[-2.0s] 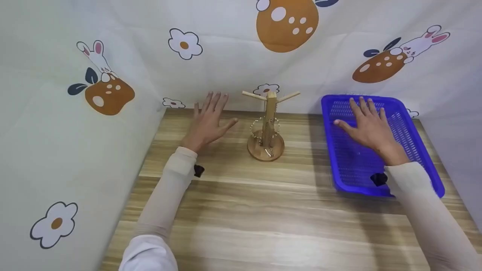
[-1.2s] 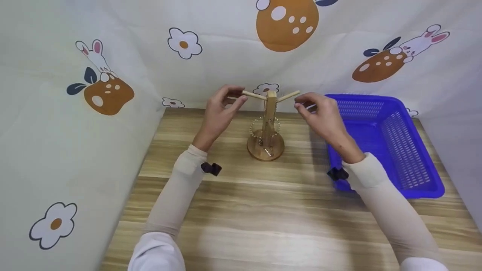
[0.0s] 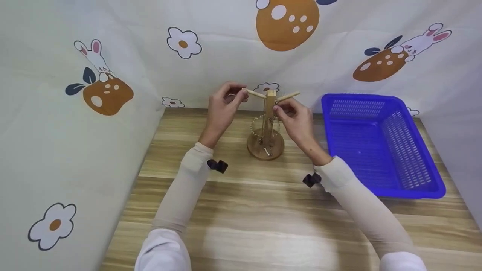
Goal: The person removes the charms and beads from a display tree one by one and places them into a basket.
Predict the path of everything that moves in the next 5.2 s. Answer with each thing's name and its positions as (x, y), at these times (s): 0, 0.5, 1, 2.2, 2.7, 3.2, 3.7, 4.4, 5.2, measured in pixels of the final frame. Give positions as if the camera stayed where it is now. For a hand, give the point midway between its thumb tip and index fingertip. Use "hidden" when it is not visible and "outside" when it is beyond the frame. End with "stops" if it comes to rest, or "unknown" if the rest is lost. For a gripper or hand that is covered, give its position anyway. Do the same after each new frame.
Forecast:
silver chain with small charm: (273, 123) (274, 123) (277, 121) (290, 115) (292, 113) (302, 110) (304, 105) (324, 100) (348, 96)
right hand: (272, 109) (275, 108) (278, 103) (296, 91) (300, 88) (308, 84) (315, 81) (337, 71) (369, 61)

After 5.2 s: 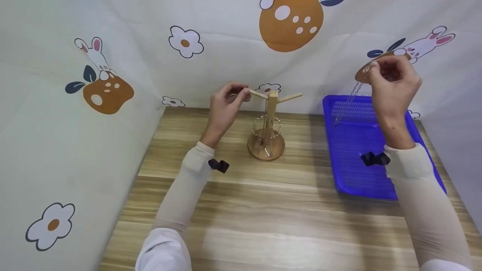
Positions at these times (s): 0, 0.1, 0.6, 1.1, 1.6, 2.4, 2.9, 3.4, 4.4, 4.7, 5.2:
silver chain with small charm: (350, 98) (353, 97) (363, 96) (365, 96) (367, 97) (358, 105) (349, 112) (345, 119) (339, 127) stops
right hand: (373, 64) (375, 64) (384, 65) (387, 64) (387, 68) (372, 83) (358, 96) (351, 106) (343, 121) stops

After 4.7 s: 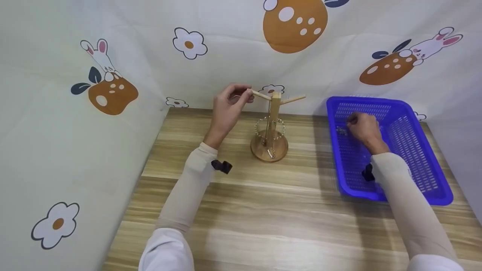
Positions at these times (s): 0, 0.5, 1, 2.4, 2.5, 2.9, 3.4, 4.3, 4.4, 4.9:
right hand: (347, 124) (346, 123) (343, 115) (297, 113) (293, 115) (278, 122) (274, 126) (276, 124) stops

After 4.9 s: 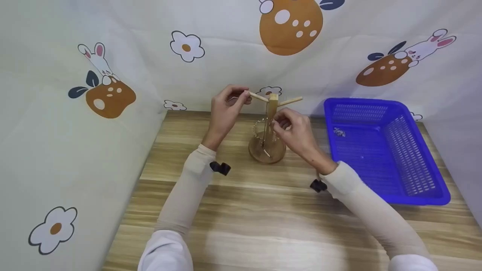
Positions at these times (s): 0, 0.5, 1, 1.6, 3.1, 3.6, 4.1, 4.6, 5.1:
silver chain with pearl bar: (268, 139) (269, 138) (268, 137) (267, 136) (305, 121) (317, 114) (336, 106) (351, 105) (367, 103)
right hand: (272, 124) (271, 120) (271, 119) (270, 119) (314, 98) (330, 88) (351, 80) (372, 77) (386, 78)

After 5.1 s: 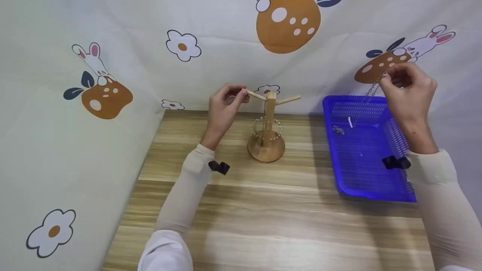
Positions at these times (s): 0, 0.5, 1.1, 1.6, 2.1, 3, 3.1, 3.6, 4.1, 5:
silver chain with pearl bar: (365, 101) (370, 106) (370, 114) (368, 124) (364, 130) (359, 136) stops
right hand: (384, 75) (389, 82) (389, 92) (384, 105) (376, 117) (365, 128) (364, 127) (339, 109) (304, 98) (295, 104)

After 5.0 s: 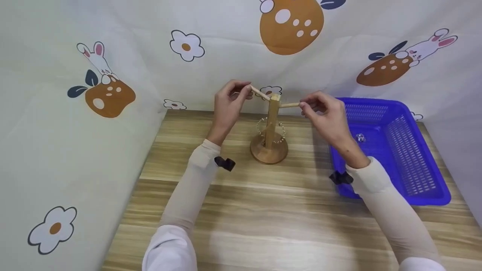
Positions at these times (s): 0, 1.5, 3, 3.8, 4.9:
beaded bracelet: (272, 130) (277, 137) (276, 139) (280, 136) (288, 128)
left hand: (248, 88) (255, 94) (250, 118) stops
right hand: (298, 105) (287, 116) (274, 134) (279, 130) (294, 121)

